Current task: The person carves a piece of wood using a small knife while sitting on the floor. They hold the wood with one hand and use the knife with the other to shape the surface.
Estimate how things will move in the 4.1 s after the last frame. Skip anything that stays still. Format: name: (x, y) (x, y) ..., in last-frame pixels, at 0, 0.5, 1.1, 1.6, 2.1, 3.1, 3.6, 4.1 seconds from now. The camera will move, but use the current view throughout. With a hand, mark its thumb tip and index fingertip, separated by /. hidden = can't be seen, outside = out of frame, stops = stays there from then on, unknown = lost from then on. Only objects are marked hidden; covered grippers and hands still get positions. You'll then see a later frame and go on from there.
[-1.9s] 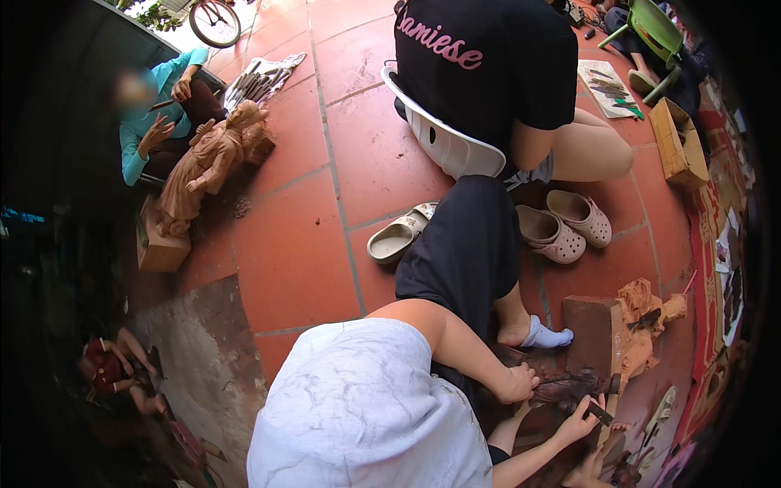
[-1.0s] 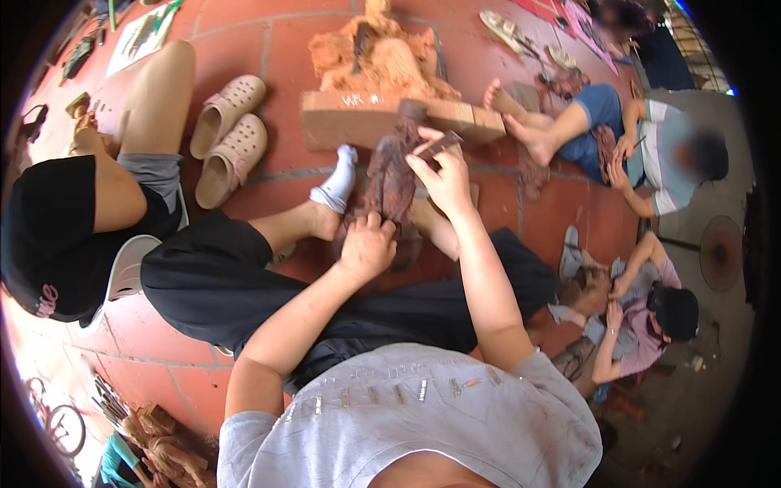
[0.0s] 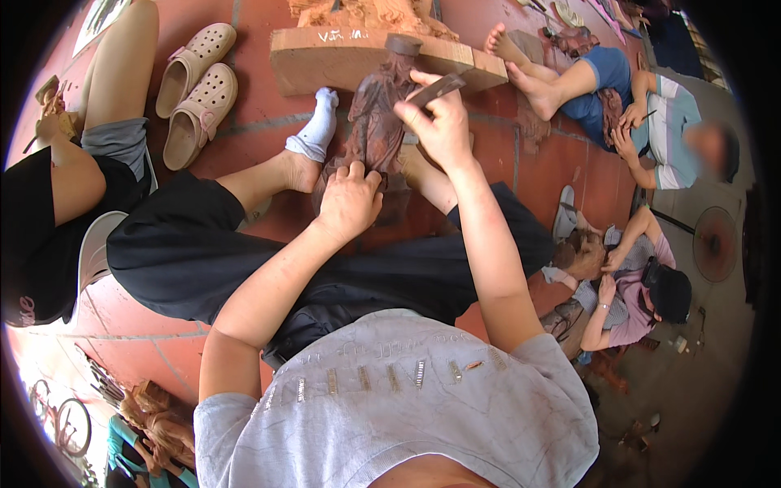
flat metal carving blade: (436, 90) (436, 90) (429, 89) (436, 93) (403, 110) (403, 105) (434, 94) (410, 106)
right hand: (398, 110)/(410, 105) (396, 109)/(407, 102) (395, 113)/(407, 104) (396, 111)/(407, 105) (381, 124)/(394, 116) (378, 122)/(393, 117) (396, 108)/(408, 103) (387, 118)/(398, 115)

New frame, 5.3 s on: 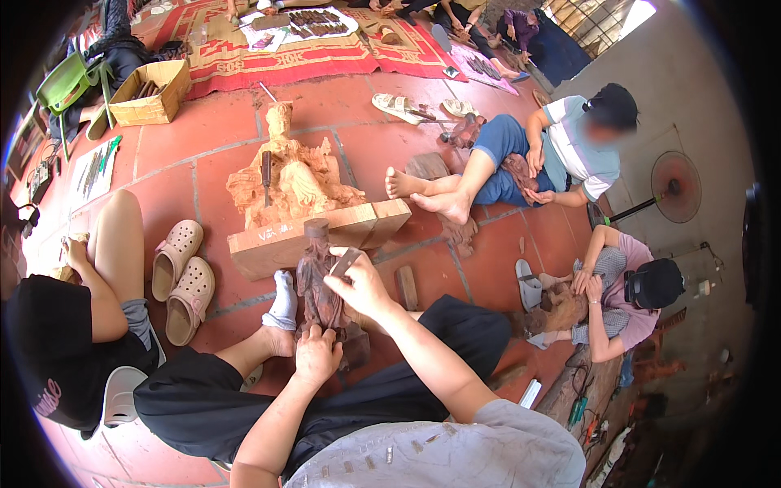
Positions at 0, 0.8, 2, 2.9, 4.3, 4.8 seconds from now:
flat metal carving blade: (345, 262) (338, 265) (385, 249) (350, 268) (339, 289) (346, 278)
right hand: (327, 282)/(336, 277) (327, 286)/(335, 280) (355, 262)/(358, 262) (331, 285)/(336, 278) (325, 297)/(331, 291) (327, 291)/(333, 285)

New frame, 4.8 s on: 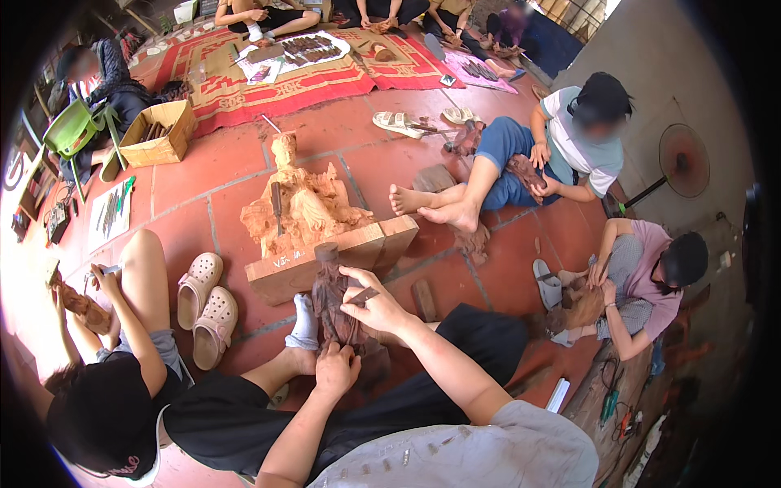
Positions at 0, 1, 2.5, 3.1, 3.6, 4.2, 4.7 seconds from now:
flat metal carving blade: (361, 296) (406, 322) (356, 358) (359, 371) (359, 365) (365, 371) (392, 326)
left hand: (358, 359)/(351, 356) (361, 365)/(355, 353) (361, 367)/(359, 372) (361, 372)/(362, 373) (361, 371)/(361, 370) (368, 375)/(365, 374) (384, 378)/(390, 387)
right hand: (344, 310)/(349, 304) (383, 322)/(386, 321) (362, 354)/(350, 347) (362, 354)/(350, 350) (359, 352)/(350, 346) (358, 352)/(354, 348) (371, 330)/(372, 326)

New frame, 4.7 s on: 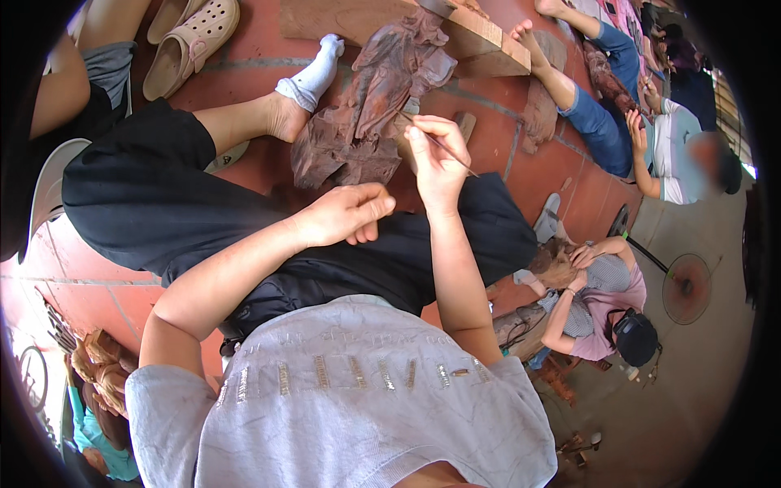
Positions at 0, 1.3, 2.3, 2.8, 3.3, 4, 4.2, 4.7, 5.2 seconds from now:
flat metal carving blade: (439, 145) (431, 110) (433, 103) (393, 110) (394, 110) (378, 106) (407, 86) (378, 108) (494, 88)
left hand: (387, 201)/(382, 214) (367, 190)/(362, 179) (369, 190)/(364, 180) (365, 190)/(361, 180) (365, 191)/(360, 180) (361, 189)/(359, 177) (362, 190)/(358, 179) (363, 190)/(360, 178) (354, 183)/(354, 175)
right hand: (409, 132)/(415, 128) (392, 113)/(399, 109) (391, 104)/(401, 100) (381, 102)/(392, 86) (378, 110)/(389, 101) (372, 108)/(381, 106) (379, 100)/(392, 102) (366, 111)/(382, 107) (459, 88)/(458, 83)

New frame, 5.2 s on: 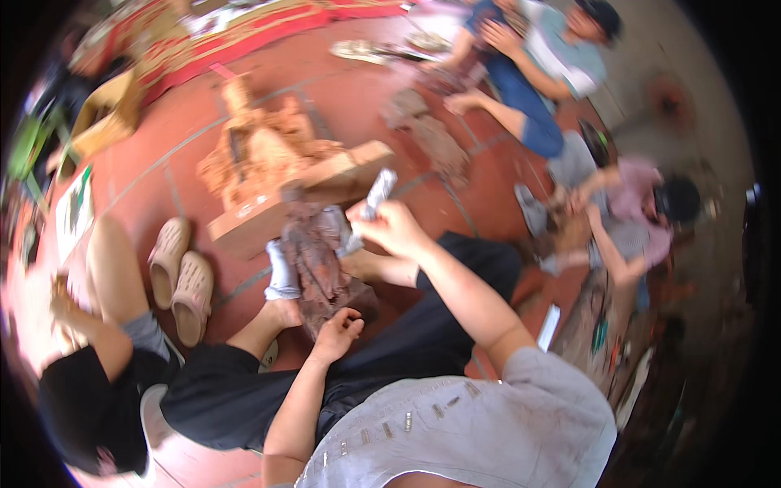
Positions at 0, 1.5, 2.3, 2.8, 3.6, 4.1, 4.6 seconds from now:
flat metal carving blade: (376, 199) (405, 209) (380, 250) (346, 238) (332, 241) (329, 252) (340, 227)
right hand: (356, 222)/(355, 217) (406, 202)/(405, 209) (339, 251)/(345, 250) (329, 252)/(330, 246) (325, 262)/(325, 251) (326, 263)/(329, 254) (331, 249)/(334, 242)

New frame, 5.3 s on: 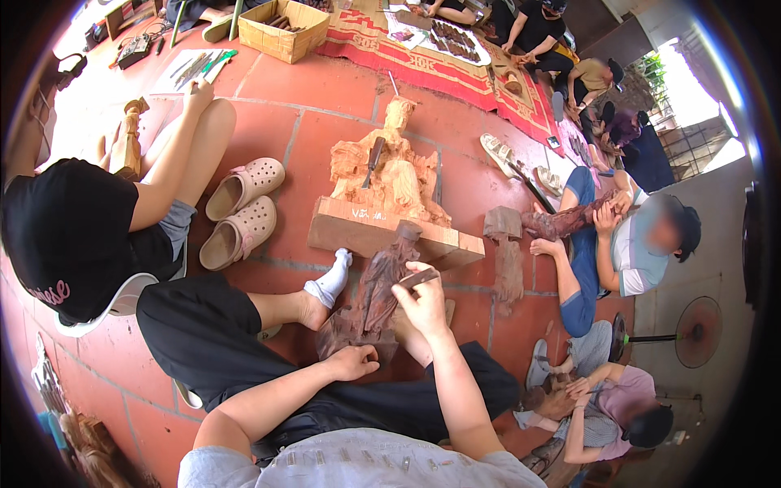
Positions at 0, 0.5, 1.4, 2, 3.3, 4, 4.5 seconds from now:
flat metal carving blade: (417, 278) (427, 276) (416, 275) (414, 268) (387, 290) (420, 265) (406, 283)
right hand: (396, 289)/(402, 283) (398, 287)/(406, 282) (393, 290)/(402, 282) (390, 286)/(399, 279) (380, 291)/(387, 290) (396, 278)/(403, 273) (383, 292)/(393, 287)

